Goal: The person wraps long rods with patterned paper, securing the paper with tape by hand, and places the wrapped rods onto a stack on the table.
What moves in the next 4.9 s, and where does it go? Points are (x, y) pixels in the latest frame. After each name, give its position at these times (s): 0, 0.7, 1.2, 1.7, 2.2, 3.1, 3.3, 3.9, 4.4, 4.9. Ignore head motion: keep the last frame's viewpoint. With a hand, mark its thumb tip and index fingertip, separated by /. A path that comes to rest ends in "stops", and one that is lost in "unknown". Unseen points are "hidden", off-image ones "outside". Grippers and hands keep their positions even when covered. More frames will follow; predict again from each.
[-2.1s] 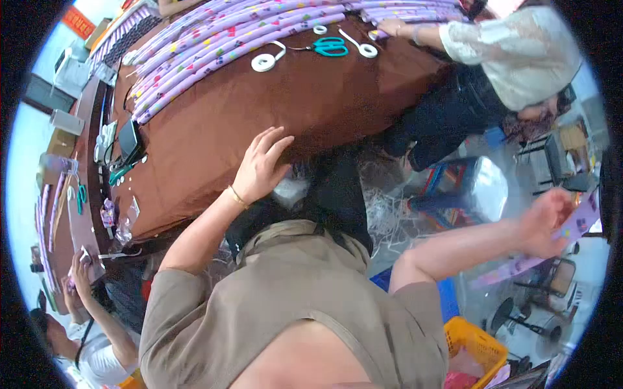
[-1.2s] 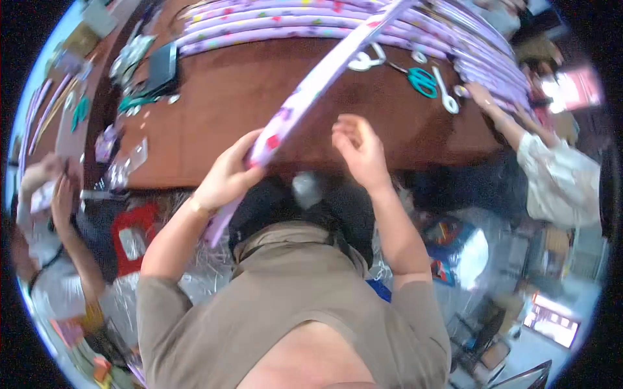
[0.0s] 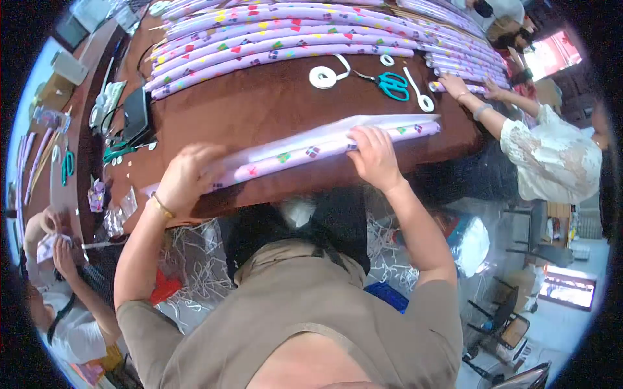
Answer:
purple patterned paper-wrapped rod: (297, 156) (294, 165) (289, 164) (289, 164) (289, 164) (280, 162) (284, 153) (254, 175) stops
white tape roll: (322, 77) (322, 76) (273, 118) (268, 133) (275, 115) (212, 135) (158, 178) (195, 160) (201, 157) (202, 158)
left hand: (215, 169)/(222, 146) (261, 187)/(253, 164) (243, 158)/(238, 141) (244, 149)/(238, 144) (224, 158)/(207, 140) (192, 193)/(176, 180) (192, 191)/(175, 183) (188, 187)/(170, 177) stops
right hand: (352, 153)/(351, 134) (318, 92)/(330, 79) (279, 129)/(270, 123) (267, 150)/(261, 139) (273, 126)/(282, 126) (198, 142)/(200, 145) (146, 183)/(149, 177) (165, 170)/(173, 158) (172, 163)/(177, 154) (173, 163)/(178, 154)

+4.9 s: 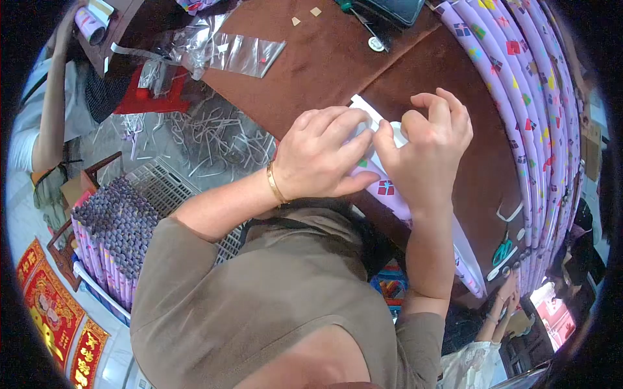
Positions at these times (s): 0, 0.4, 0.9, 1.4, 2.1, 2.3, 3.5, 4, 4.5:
purple patterned paper-wrapped rod: (405, 210) (416, 219) (434, 240) (421, 231) (411, 213) (417, 218) (434, 234) (435, 231) (427, 231)
white tape roll: (398, 134) (411, 138) (450, 184) (434, 177) (428, 172) (435, 178) (467, 227) (465, 225) (476, 247)
left hand: (373, 176)/(371, 131) (372, 172)/(369, 136) (374, 171)/(374, 128) (374, 172)/(378, 128) (400, 192)/(408, 169) (402, 198)/(407, 167) (402, 191)/(413, 160) (414, 203)/(429, 177) (435, 245)/(454, 222)
right hand: (390, 124)/(407, 126) (389, 124)/(417, 132) (436, 164)/(453, 177) (426, 164)/(444, 172) (421, 159)/(442, 163) (424, 170)/(446, 175) (461, 218)/(471, 233) (459, 216)/(470, 229) (471, 243)/(480, 251)

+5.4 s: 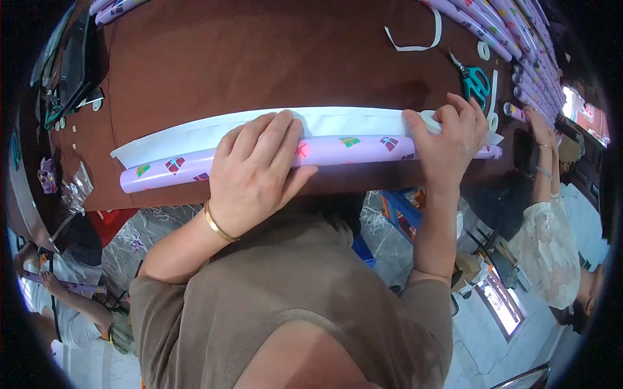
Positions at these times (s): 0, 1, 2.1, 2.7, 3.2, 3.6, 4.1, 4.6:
purple patterned paper-wrapped rod: (323, 150) (269, 188) (264, 175) (273, 180) (274, 175) (268, 175) (255, 190) (254, 186)
white tape roll: (430, 122) (396, 145) (448, 138) (467, 150) (484, 142) (479, 139) (471, 150) (490, 151)
left hand: (304, 165)/(294, 123) (342, 190)/(352, 160) (358, 186)/(372, 151) (404, 178)/(425, 144) (409, 176)/(427, 142) (405, 165)/(419, 141) (412, 179)/(432, 150) (411, 177)/(431, 148)
right hand: (414, 114)/(438, 121) (374, 135)/(402, 140) (430, 129)/(454, 135) (457, 147)/(472, 150) (471, 136)/(487, 141) (466, 133)/(482, 137) (457, 149)/(473, 154) (481, 145)/(492, 152)

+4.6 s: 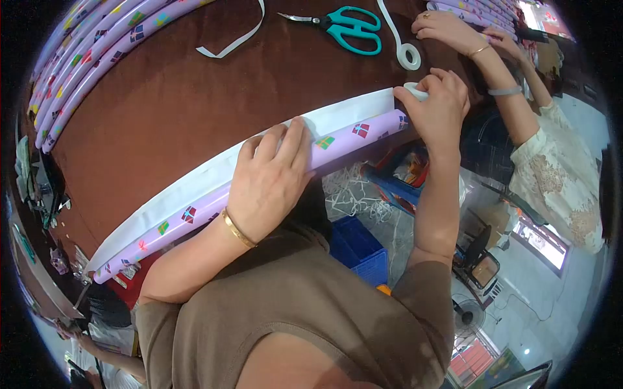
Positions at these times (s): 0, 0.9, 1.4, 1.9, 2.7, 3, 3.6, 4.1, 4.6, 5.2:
purple patterned paper-wrapped rod: (154, 235) (171, 235) (176, 252) (202, 269) (210, 264) (210, 264) (210, 264) (210, 264) (162, 248) (178, 271)
white tape roll: (416, 91) (430, 86) (427, 86) (424, 86) (417, 80) (417, 79) (241, 31) (111, 107) stops
teal-handled scissors: (347, 28) (347, 28) (358, 39) (432, 114) (412, 139) (410, 132) (430, 124) (275, 29) stops
left hand: (303, 172)/(304, 131) (306, 177)/(299, 140) (311, 180)/(307, 154) (401, 109)/(400, 87) (417, 87)/(407, 74) (416, 86)/(408, 75) (225, 37)/(215, 30) (153, 257)/(128, 239) (147, 259)/(128, 249) (129, 258)/(111, 252)
right hand: (401, 90)/(424, 91) (361, 42)/(359, 21) (384, 55)/(390, 44) (426, 128)/(434, 123) (413, 164)/(430, 154) (412, 157)/(425, 149) (426, 139)/(436, 134) (299, 67)/(304, 29) (325, 175)/(316, 155) (236, 147)/(219, 128)

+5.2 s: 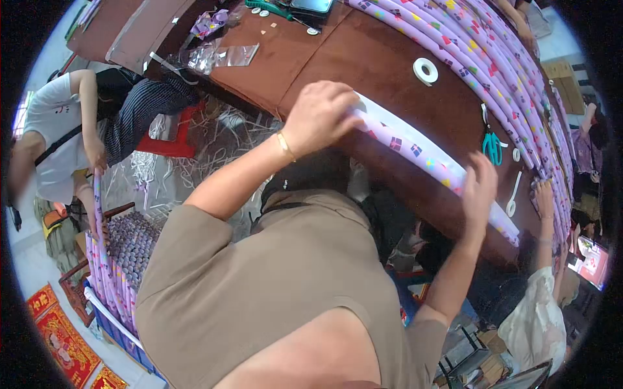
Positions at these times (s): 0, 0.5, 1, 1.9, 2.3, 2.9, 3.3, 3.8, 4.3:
purple patterned paper-wrapped rod: (440, 173) (436, 167) (432, 164) (428, 159) stops
left hand: (359, 120)/(356, 99) (340, 91)/(338, 64) (335, 88)/(332, 57) (334, 90)/(336, 61) stops
right hand: (472, 169)/(474, 156) (352, 92)/(354, 89) (347, 88)/(348, 84) (347, 88)/(350, 87) (344, 89)/(349, 87) (351, 87)/(352, 86) stops

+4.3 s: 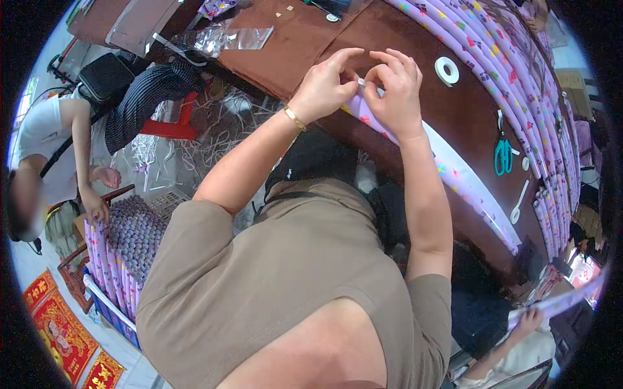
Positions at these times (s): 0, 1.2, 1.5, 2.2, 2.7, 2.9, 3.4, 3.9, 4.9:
purple patterned paper-wrapped rod: (449, 171) (450, 171) (451, 171) (463, 180) (436, 154) (437, 156) (453, 176) (455, 175) (469, 185)
white tape backing strip: (361, 83) (383, 79) (382, 78) (416, 95) (461, 175) (470, 198) (512, 205) (481, 243) hidden
left hand: (356, 83)/(360, 52) (355, 75)/(359, 49) (363, 79)/(369, 51) (382, 130)/(390, 110) (352, 99)/(363, 76) (424, 160)/(442, 146) (436, 173)/(455, 163) (432, 168)/(451, 156) (454, 185)/(473, 174)
right hand: (371, 81)/(373, 78) (390, 74)/(391, 74) (389, 75)/(391, 74) (439, 80)/(440, 78) (514, 272)/(522, 272) (510, 220)/(519, 213) (494, 220)/(496, 223) (500, 252)/(502, 253) (498, 255)/(500, 254)

